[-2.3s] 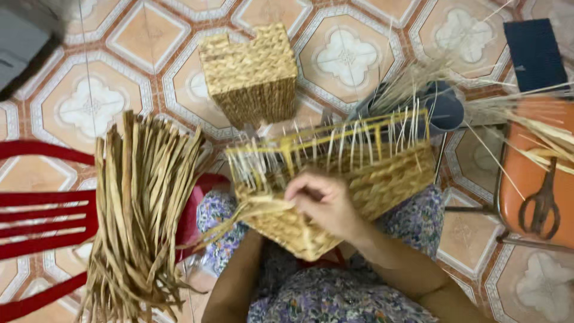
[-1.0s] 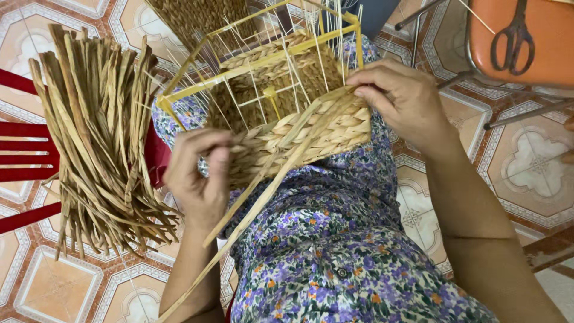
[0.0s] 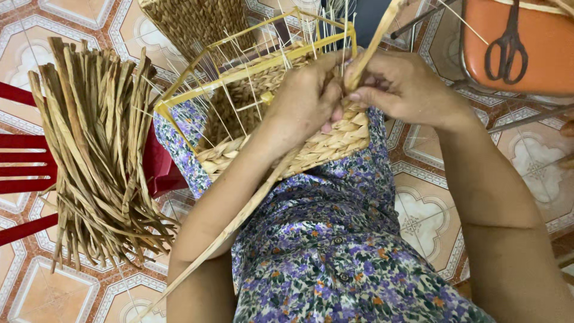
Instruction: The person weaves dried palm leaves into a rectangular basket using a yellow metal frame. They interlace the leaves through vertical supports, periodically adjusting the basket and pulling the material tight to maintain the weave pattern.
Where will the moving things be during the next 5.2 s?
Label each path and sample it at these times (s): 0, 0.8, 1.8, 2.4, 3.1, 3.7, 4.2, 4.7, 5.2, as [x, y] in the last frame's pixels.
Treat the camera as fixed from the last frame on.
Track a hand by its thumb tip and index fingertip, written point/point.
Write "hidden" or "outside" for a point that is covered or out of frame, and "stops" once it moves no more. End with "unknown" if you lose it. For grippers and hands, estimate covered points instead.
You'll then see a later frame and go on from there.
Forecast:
long pale dried leaf strip: [247, 211] [263, 229] [240, 214] [267, 230] [284, 119] [256, 45] [305, 44] [291, 127] [118, 182]
short tan dried leaf strip: [377, 38] [189, 102] [201, 168] [208, 193] [197, 174] [241, 199] [268, 198] [201, 148] [246, 122]
left hand: [334, 81]/[344, 68] [296, 127]/[301, 115] [306, 99]/[317, 83] [309, 125]/[301, 94] [290, 136]/[287, 120] [292, 114]/[298, 113] [324, 116]/[311, 122] [295, 157]/[277, 106] [245, 129]/[229, 112]
right hand: [354, 96]/[349, 83] [345, 93]/[340, 83] [329, 95]/[321, 91] [315, 88]/[305, 88] [329, 73]/[326, 65] [321, 94]/[316, 86] [317, 90]/[313, 87] [307, 90]/[307, 84] [286, 107]/[288, 100]

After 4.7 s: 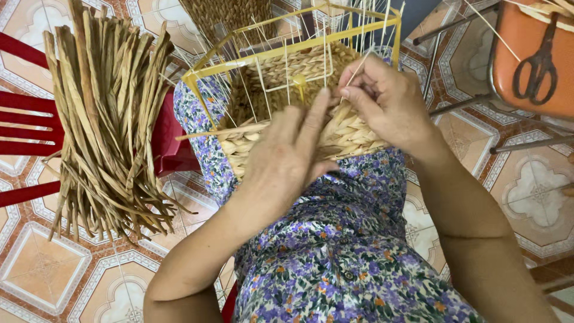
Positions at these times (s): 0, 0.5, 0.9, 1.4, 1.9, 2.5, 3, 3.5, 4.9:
long pale dried leaf strip: [327, 121] [145, 154] [155, 122] [348, 208] [193, 143] [204, 170] [296, 138] [285, 185] [282, 182]
short tan dried leaf strip: [238, 130] [295, 110] [284, 180] [295, 189] [297, 178] [290, 121] [249, 49] [320, 51] [284, 116]
left hand: [325, 153]/[317, 98] [287, 117]/[274, 97] [324, 108]/[334, 95] [319, 140]/[318, 117] [280, 134]/[269, 122] [285, 148]/[290, 118] [305, 138]/[295, 129] [297, 112]/[299, 94] [284, 134]/[274, 136]
right hand: [344, 86]/[345, 80] [321, 100]/[324, 94] [340, 96]/[341, 90] [328, 93]/[324, 95] [328, 108]/[323, 100] [319, 116]/[313, 99] [318, 101]/[320, 90] [327, 114]/[313, 101] [330, 100]/[324, 92]

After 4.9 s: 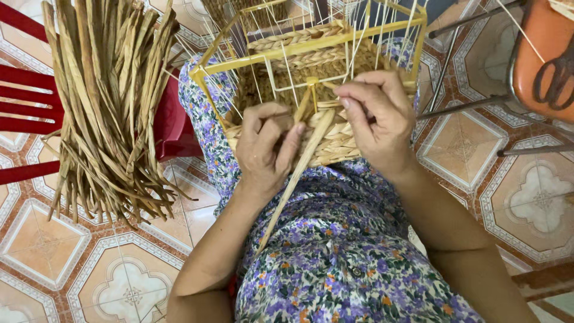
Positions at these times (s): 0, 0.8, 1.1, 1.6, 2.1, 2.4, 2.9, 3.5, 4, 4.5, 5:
woven basket with yellow metal frame: [312, 83] [315, 79] [316, 80] [324, 88] [335, 81] [335, 84] [331, 87] [326, 83] [323, 82] [327, 82] [317, 79]
long pale dried leaf strip: [294, 179] [294, 179] [294, 179] [294, 179] [316, 135] [307, 124] [158, 98] [187, 122] [210, 160] [294, 127] [243, 203]
short tan dried leaf strip: [302, 106] [297, 97] [248, 120] [262, 134] [262, 134] [259, 132] [289, 157] [287, 166] [299, 122] [293, 95] [247, 122]
left hand: [299, 125]/[288, 127] [286, 100]/[280, 99] [231, 126]/[218, 112] [260, 143]/[230, 102] [347, 225]/[331, 129] [309, 140]/[313, 110] [280, 102]/[296, 108] [275, 126]/[265, 102] [291, 139]/[294, 115] [289, 107]/[292, 111] [259, 128]/[243, 112]
right hand: [348, 93]/[344, 83] [351, 117]/[360, 88] [349, 122]/[359, 95] [418, 111]/[413, 84] [431, 101]/[448, 85] [345, 129]/[341, 103] [320, 102]/[320, 100] [315, 109]/[306, 98] [343, 78]/[339, 85] [306, 105]/[307, 97] [298, 112]/[289, 103]

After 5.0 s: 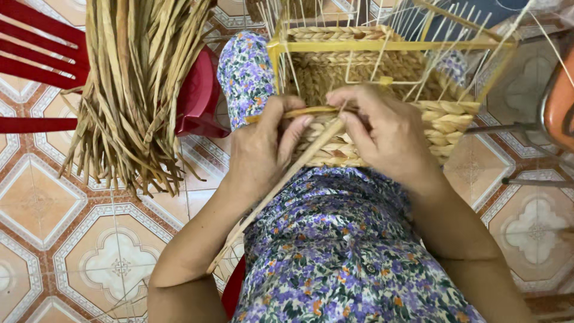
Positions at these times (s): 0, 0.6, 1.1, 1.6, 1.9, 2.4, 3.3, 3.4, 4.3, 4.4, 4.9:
woven basket with yellow metal frame: [377, 83] [367, 88] [374, 80] [396, 79] [396, 79] [396, 79] [387, 84] stops
long pale dried leaf strip: [274, 193] [285, 185] [285, 185] [285, 185] [285, 185] [285, 185] [285, 185] [285, 185] [285, 185] [303, 187] [318, 122]
short tan dried leaf strip: [296, 113] [311, 115] [311, 115] [311, 115] hidden hidden hidden [269, 113] [272, 106] [270, 104] [267, 110]
wide brownish dried leaf strip: hidden hidden [97, 66] [268, 87] [258, 111] [266, 132] [231, 168] [240, 159] [229, 149] [235, 143] [207, 172]
left hand: [308, 121]/[294, 103] [139, 75]/[128, 69] [94, 59]/[100, 56] [151, 106]/[163, 100] [178, 119]/[173, 92] [367, 156]/[380, 89] [344, 130]/[335, 119] [345, 121]/[335, 112] [352, 113]/[345, 109] [351, 116]/[349, 100] [319, 134]/[325, 110]
right hand: [346, 112]/[342, 102] [422, 107]/[424, 98] [407, 113]/[402, 109] [428, 127]/[462, 45] [425, 93]/[429, 102] [368, 137]/[380, 105] [361, 101]/[369, 100] [365, 110]/[375, 110] [356, 131]/[363, 129] [356, 107]/[364, 108] [372, 94]/[374, 95]

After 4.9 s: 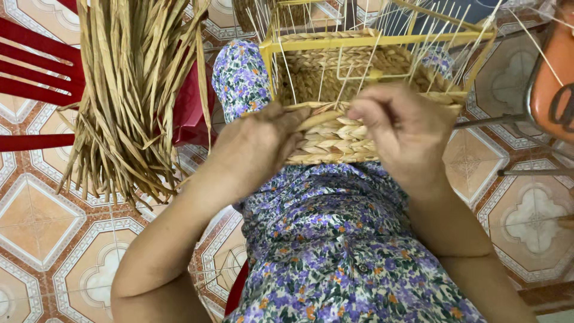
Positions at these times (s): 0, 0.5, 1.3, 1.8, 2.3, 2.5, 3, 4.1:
woven basket with yellow metal frame: [368, 79] [365, 85] [374, 79] [373, 82] [385, 81] [375, 82] [388, 88] [309, 122]
long pale dried leaf strip: [300, 124] [284, 39] [211, 114] [215, 128] [236, 125] [242, 132] [260, 130] [220, 188]
wide brownish dried leaf strip: [193, 179] [254, 175] [257, 203] [249, 220] [272, 183] stops
left hand: [302, 136]/[307, 111] [268, 74]/[292, 80] [285, 110]/[279, 95] [309, 133]/[297, 121] [318, 128]/[311, 115] [308, 131]/[305, 122] [306, 139]/[306, 131] [223, 181]/[219, 179]
right hand: [349, 93]/[352, 93] [321, 98]/[327, 92] [313, 102]/[314, 97] [316, 97]/[320, 91] [323, 95]/[325, 77] [444, 80]/[439, 70] [513, 89]/[508, 85] [422, 30]/[428, 5]

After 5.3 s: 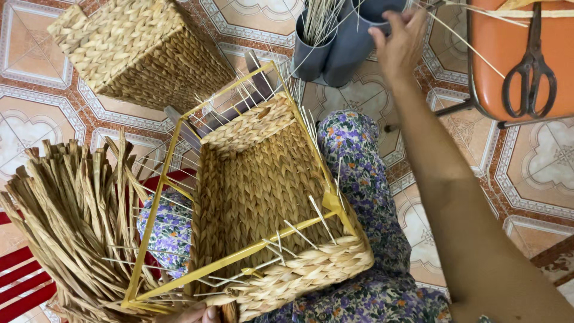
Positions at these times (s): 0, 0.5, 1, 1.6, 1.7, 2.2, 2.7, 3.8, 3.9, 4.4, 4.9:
woven basket with yellow metal frame: [256, 197] [253, 192] [253, 192] [257, 189] [255, 190] [252, 188] [253, 186] [233, 212] [229, 223] [231, 252] [236, 247]
long pale dried leaf strip: [215, 301] [213, 295] [210, 293] [216, 293] [213, 295] [214, 296] [216, 291] [202, 308] [198, 320] outside outside
thin white stick: hidden hidden hidden hidden hidden [357, 79] [356, 73] [366, 72] [361, 79] [281, 246] [265, 291]
left hand: [205, 297]/[203, 300] [205, 297]/[202, 301] [201, 296]/[197, 299] [204, 297]/[200, 301] [203, 298]/[199, 301] [199, 296]/[195, 299] [199, 302]/[195, 305] [198, 311]/[188, 316] [196, 317]/[188, 320] outside/[215, 321] [286, 322]/outside
right hand: [369, 30]/[391, 2] [384, 4]/outside [401, 9]/outside [348, 71]/[359, 68] [360, 64]/[372, 59] [371, 65]/[376, 65] [353, 66]/[356, 57] [391, 70]/[392, 65] [413, 77]/[413, 73] [381, 237]/[386, 232] outside/[256, 317]

